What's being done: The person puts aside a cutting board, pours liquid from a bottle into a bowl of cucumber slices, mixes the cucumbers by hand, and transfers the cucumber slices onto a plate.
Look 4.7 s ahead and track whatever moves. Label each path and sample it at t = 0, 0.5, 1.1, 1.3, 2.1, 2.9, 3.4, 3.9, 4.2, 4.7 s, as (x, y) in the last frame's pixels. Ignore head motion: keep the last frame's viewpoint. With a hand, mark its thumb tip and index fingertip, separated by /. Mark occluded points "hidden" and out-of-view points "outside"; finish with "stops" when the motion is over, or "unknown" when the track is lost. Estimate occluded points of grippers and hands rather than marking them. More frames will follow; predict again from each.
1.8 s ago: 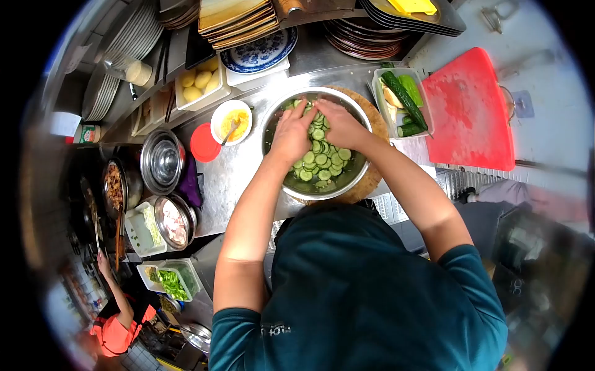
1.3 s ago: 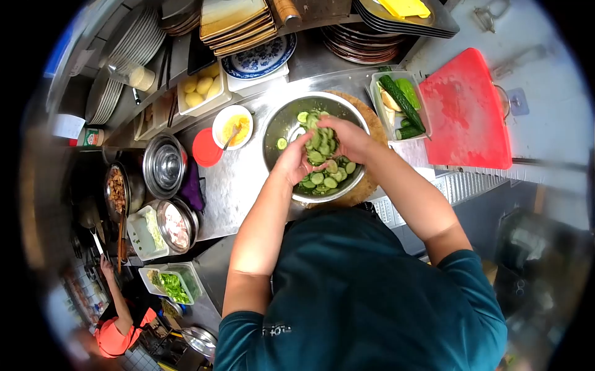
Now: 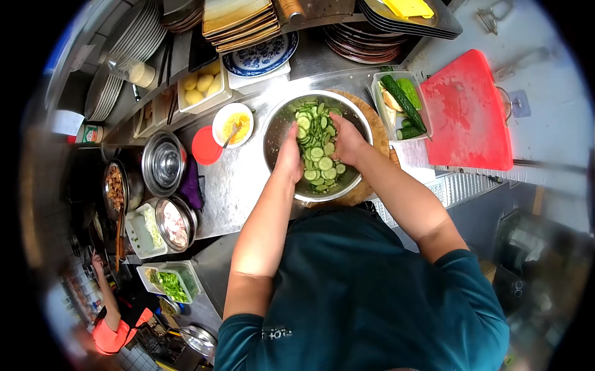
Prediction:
pile of cucumber slices: (317, 144) (316, 147) (314, 145) (313, 145) (316, 148) (317, 151) (316, 149) (311, 147) (315, 150) (316, 156)
left hand: (296, 123)/(313, 124) (293, 130)/(304, 140) (287, 118)/(302, 127) (286, 123)/(311, 123) (305, 112)/(318, 121) (287, 126)/(313, 126) (282, 120)/(293, 127) (304, 137)/(305, 130) (299, 136)/(296, 122) (288, 147)/(290, 139)
right hand: (330, 111)/(314, 118) (336, 127)/(319, 132) (325, 109)/(310, 118) (312, 110)/(300, 120) (329, 114)/(314, 119) (313, 118)/(303, 128) (345, 124)/(338, 133) (320, 126)/(312, 121) (326, 121)/(314, 111) (328, 133)/(328, 127)

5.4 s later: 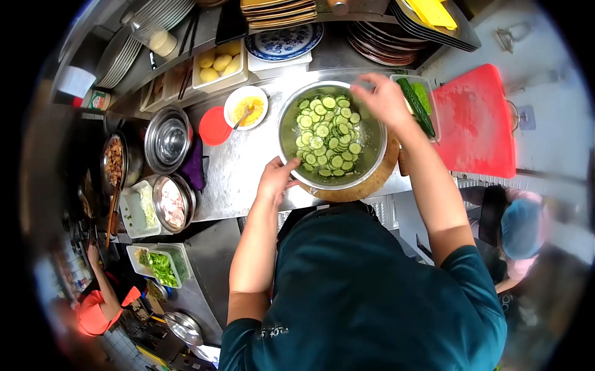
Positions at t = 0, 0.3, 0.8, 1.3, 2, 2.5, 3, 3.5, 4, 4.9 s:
large stainless steel mixing bowl: (332, 135) (291, 155) (222, 196) (229, 176) (283, 124) (319, 120) (300, 108) (286, 103) (278, 102) (281, 103)
pile of cucumber slices: (327, 135) (287, 155) (221, 192) (228, 172) (282, 122) (310, 121) (289, 111) (290, 112) (284, 110) (290, 109)
blue and white patterned plate: (284, 39) (284, 39) (283, 42) (317, 65) (341, 134) stops
left hand: (295, 158)/(292, 156) (257, 191)/(260, 186) (213, 243)/(212, 236) (207, 219)/(207, 210) (246, 167)/(248, 157) (270, 145)/(273, 137) (260, 137)/(263, 125) (253, 135)/(252, 123) (245, 139)/(245, 128) (247, 141)/(245, 128)
right hand: (354, 89)/(360, 81) (330, 49)/(334, 53) (316, 40)/(317, 40) (356, 75)/(359, 69) (333, 107)/(349, 88) (311, 143)/(298, 107) (313, 141)/(308, 115) (334, 130)/(326, 119) (342, 131)/(345, 108) (350, 124)/(351, 108)

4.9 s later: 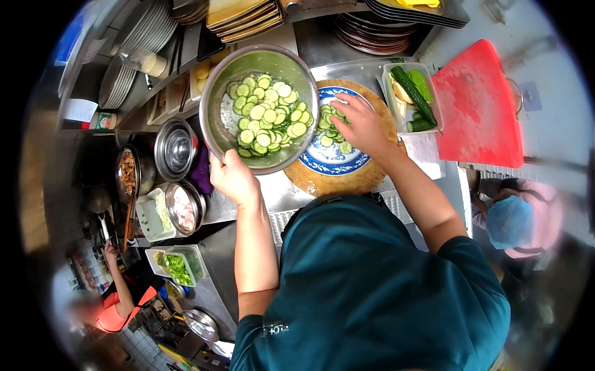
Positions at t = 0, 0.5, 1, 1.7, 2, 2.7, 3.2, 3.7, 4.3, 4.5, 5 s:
large stainless steel mixing bowl: (259, 109) (279, 101) (273, 103) (281, 101) (279, 100) (270, 101) (273, 100) (286, 94) stops
pile of cucumber slices: (269, 115) (277, 107) (278, 110) (281, 106) (281, 105) (278, 106) (281, 102) (290, 110) (295, 112) (297, 111) (333, 134)
left hand: (228, 151)/(227, 139) (245, 137)/(243, 124) (243, 138)/(236, 123) (247, 138)/(240, 120) (245, 138)/(239, 120) (239, 139)/(233, 123) (239, 141)/(234, 125) (246, 134)/(242, 117) (259, 131)/(252, 113) stops
right hand: (333, 121)/(332, 105) (303, 131)/(301, 110) (322, 133)/(322, 117) (300, 136)/(300, 121) (313, 134)/(311, 119) (360, 156)/(349, 121) (321, 130)/(321, 97) (298, 113)/(298, 86) (311, 124)/(310, 106) (319, 126)/(320, 113) (323, 161)/(323, 122)

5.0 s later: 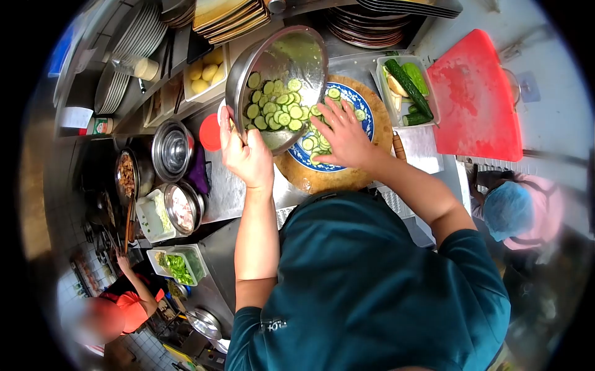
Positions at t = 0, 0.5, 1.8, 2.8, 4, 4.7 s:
large stainless steel mixing bowl: (278, 91) (278, 89) (296, 89) (287, 88) (278, 94) (270, 92)
left hand: (248, 127)/(245, 115) (247, 129)/(245, 118) (260, 130)/(252, 110) (254, 130)/(252, 115) (240, 142)/(225, 120) (232, 141)/(227, 122)
right hand: (317, 157)/(315, 119) (318, 143)/(318, 107) (286, 119)/(298, 92) (315, 124)/(317, 113) (352, 98)/(349, 86) (360, 103)/(348, 97)

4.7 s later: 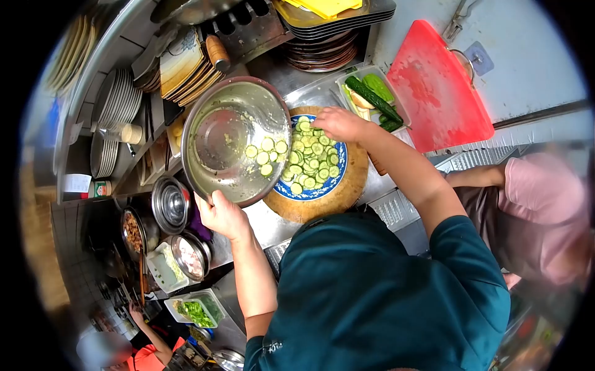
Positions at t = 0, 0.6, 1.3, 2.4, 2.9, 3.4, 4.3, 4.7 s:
large stainless steel mixing bowl: (237, 142) (234, 143) (237, 145) (246, 139) (252, 137) (246, 136) (237, 137) (232, 136)
pile of cucumber slices: (310, 158) (305, 157) (292, 170) (291, 169) (297, 167) (296, 163) (306, 160) (303, 159)
left hand: (214, 191)/(207, 176) (212, 189)/(201, 175) (215, 192)/(204, 175) (223, 187)/(218, 175) (230, 184)/(223, 167) (225, 185)/(223, 175) (215, 191)/(198, 171) (212, 190)/(196, 170)
right hand: (326, 129)/(314, 126) (313, 132)/(312, 122) (268, 146)/(268, 142) (263, 164)/(258, 146) (279, 162)/(276, 155) (312, 140)/(307, 134) (300, 129)/(293, 123) (316, 126)/(306, 122)

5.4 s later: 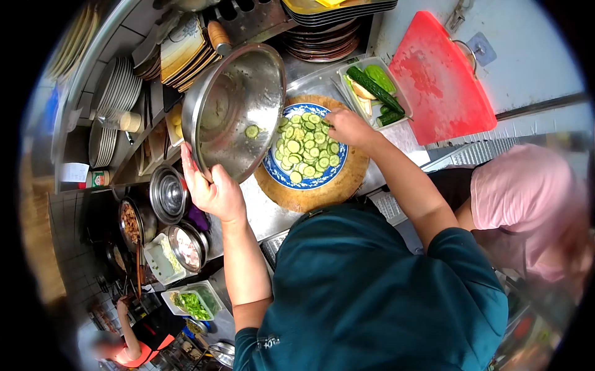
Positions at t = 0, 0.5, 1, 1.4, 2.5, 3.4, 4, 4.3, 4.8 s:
large stainless steel mixing bowl: (235, 113) (229, 114) (224, 119) (228, 117) (241, 110) (263, 116) (264, 119) (269, 114) (264, 124)
left hand: (210, 167)/(205, 152) (207, 168)/(191, 146) (204, 172)/(194, 155) (208, 167)/(199, 151) (212, 164)/(199, 142) (224, 168)/(215, 142) (233, 170)/(233, 171) (233, 167)/(235, 171) (227, 174)/(230, 175)
right hand: (333, 129)/(330, 121) (299, 133)/(292, 129) (292, 145)/(284, 140) (297, 153)/(294, 148) (286, 121)/(269, 105) (269, 157)/(267, 154) (285, 111)/(278, 104) (281, 144)/(261, 137) (277, 179)/(273, 135)

